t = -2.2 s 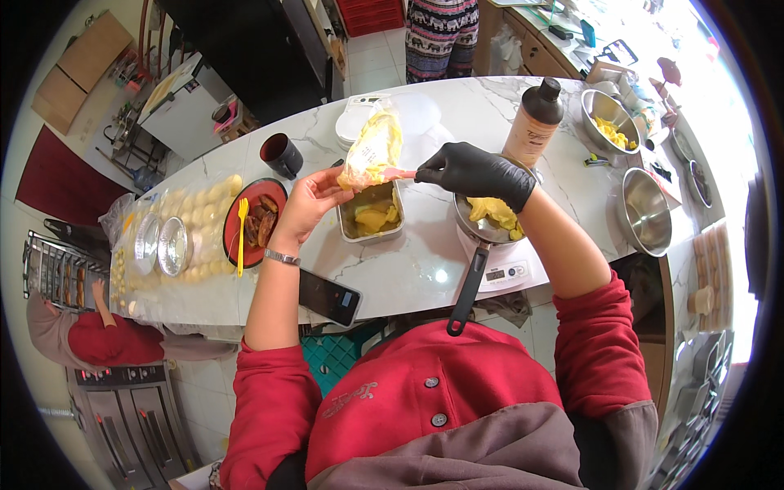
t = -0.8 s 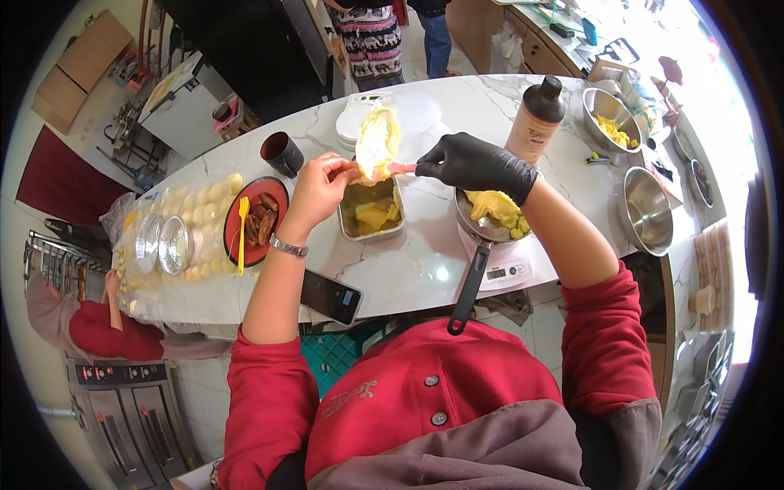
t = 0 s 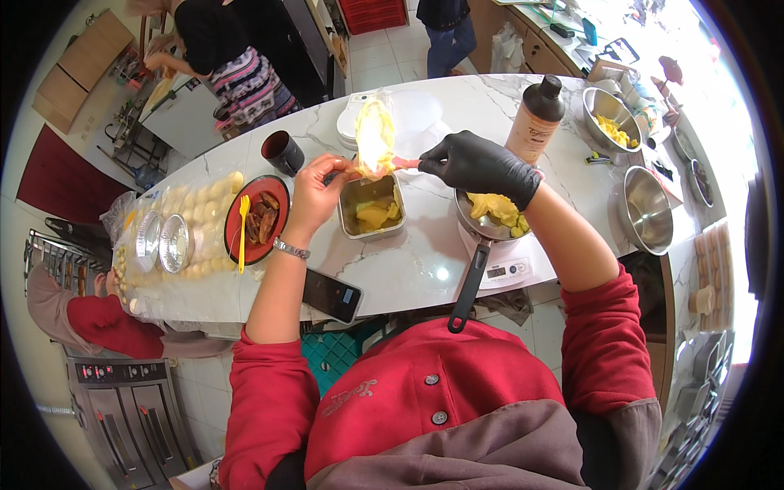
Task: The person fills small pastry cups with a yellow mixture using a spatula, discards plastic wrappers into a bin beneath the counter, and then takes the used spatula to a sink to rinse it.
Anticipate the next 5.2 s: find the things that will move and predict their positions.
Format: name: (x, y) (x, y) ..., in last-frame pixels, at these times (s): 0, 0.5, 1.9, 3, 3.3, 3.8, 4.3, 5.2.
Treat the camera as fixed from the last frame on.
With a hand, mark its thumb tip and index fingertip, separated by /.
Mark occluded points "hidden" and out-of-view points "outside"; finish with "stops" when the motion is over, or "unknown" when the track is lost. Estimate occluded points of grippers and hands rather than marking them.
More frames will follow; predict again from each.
butter-smeared plastic wrapper: (374, 138) (372, 154) (340, 162) (317, 168) (314, 166) (262, 206) (304, 408) (320, 438)
pink silicone spatula: (412, 163) (408, 173) (440, 185) (440, 174) (433, 187) (433, 151) (332, 412) (362, 443)
left hand: (348, 173)/(350, 168) (350, 171)/(351, 170) (321, 184)/(319, 178) (300, 193)/(295, 189) (299, 188)/(293, 186) (246, 241)/(234, 227) (301, 436)/(295, 413) (314, 449)/(317, 439)
right hand: (427, 167)/(427, 165) (425, 176)/(422, 175) (445, 187)/(465, 185) (465, 177)/(443, 169) (447, 192)/(441, 191) (478, 154)/(463, 146) (369, 411)/(351, 402) (252, 233)/(249, 228)

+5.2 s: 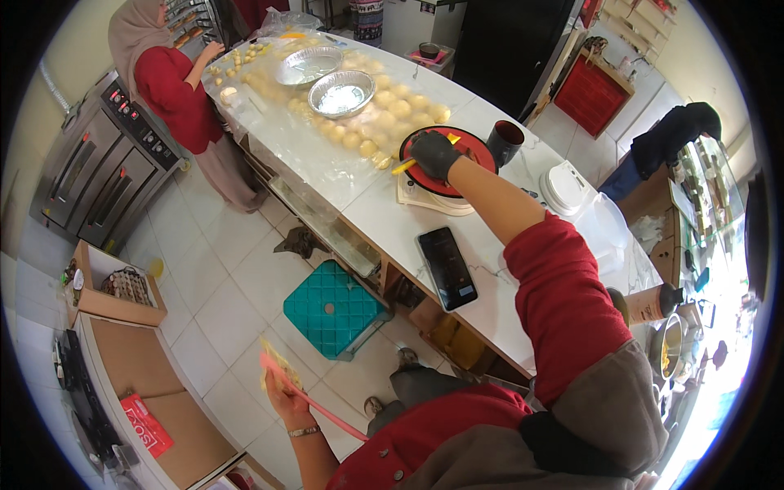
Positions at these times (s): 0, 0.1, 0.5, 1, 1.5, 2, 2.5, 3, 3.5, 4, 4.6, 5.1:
butter-smeared plastic wrapper: (281, 365) (278, 373) (262, 378) (264, 354) (259, 355) (263, 350) (256, 361) (207, 375) (163, 312) (126, 301) (131, 171) (165, 113)
pink silicone spatula: (314, 403) (311, 406) (288, 410) (284, 391) (277, 392) (281, 387) (279, 398) (245, 403) (178, 320) (130, 235) (169, 138) (186, 94)
yellow spatula: (423, 156) (434, 146) (570, 151) (577, 226) (570, 222) (587, 237) (568, 252) hidden hidden hidden hidden hidden
metal spoon: hidden hidden (554, 161) (553, 211) (549, 250) (542, 224) (542, 224) hidden hidden hidden hidden hidden
left hand: (265, 369)/(274, 362) (266, 375)/(274, 365) (251, 384)/(260, 375) (255, 358)/(264, 350) (248, 359)/(258, 351) (254, 354)/(263, 345) (265, 380)/(253, 365) (188, 381)/(191, 372) (139, 323)/(146, 319) (108, 298)/(114, 295) (118, 165)/(123, 164) (153, 104)/(159, 104)
right hand: (419, 162)/(420, 156) (424, 152)/(424, 149) (568, 140)/(576, 145) (574, 222)/(579, 223) (570, 209)/(575, 204) (585, 233)/(590, 229) (573, 241)/(578, 246) (288, 363)/(287, 353) (172, 329)/(177, 339) (124, 226)/(126, 234) (156, 141)/(155, 145) (170, 98)/(169, 101)

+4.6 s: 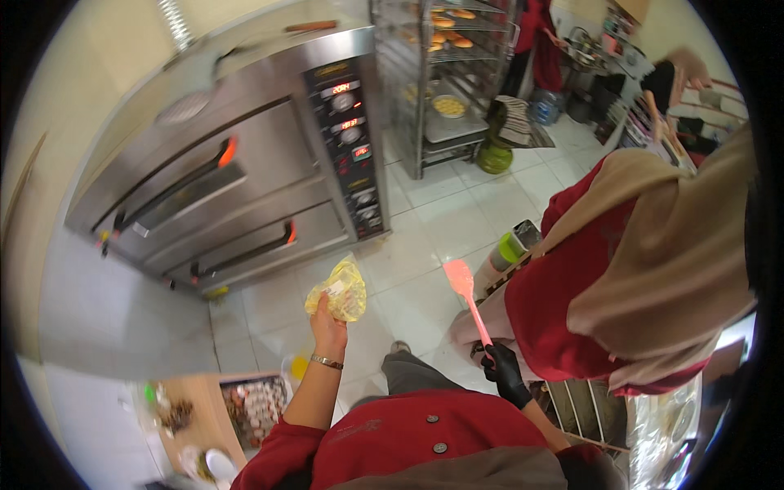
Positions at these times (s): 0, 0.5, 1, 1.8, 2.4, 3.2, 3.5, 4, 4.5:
butter-smeared plastic wrapper: (339, 292) (409, 181) (514, 121) (564, 100) (571, 74) (599, 72) (609, 85) stops
pink silicone spatula: (473, 306) (492, 204) (560, 184) (595, 127) (603, 87) hidden hidden hidden (587, 67)
left hand: (327, 293)/(332, 286) (402, 162)/(408, 164) (513, 103)/(517, 106) (566, 85)/(567, 88) (573, 64)/(572, 66) (602, 64)/(602, 66) (611, 78)/(609, 78) (595, 64)/(594, 65) (562, 53)/(560, 56)
right hand: (488, 347)/(480, 350) (494, 222)/(487, 223) (555, 191)/(550, 193) (592, 125)/(592, 126) (606, 86)/(604, 88) (596, 84)/(593, 86) (616, 99)/(614, 101) (620, 97)/(618, 97) (614, 91)/(612, 90)

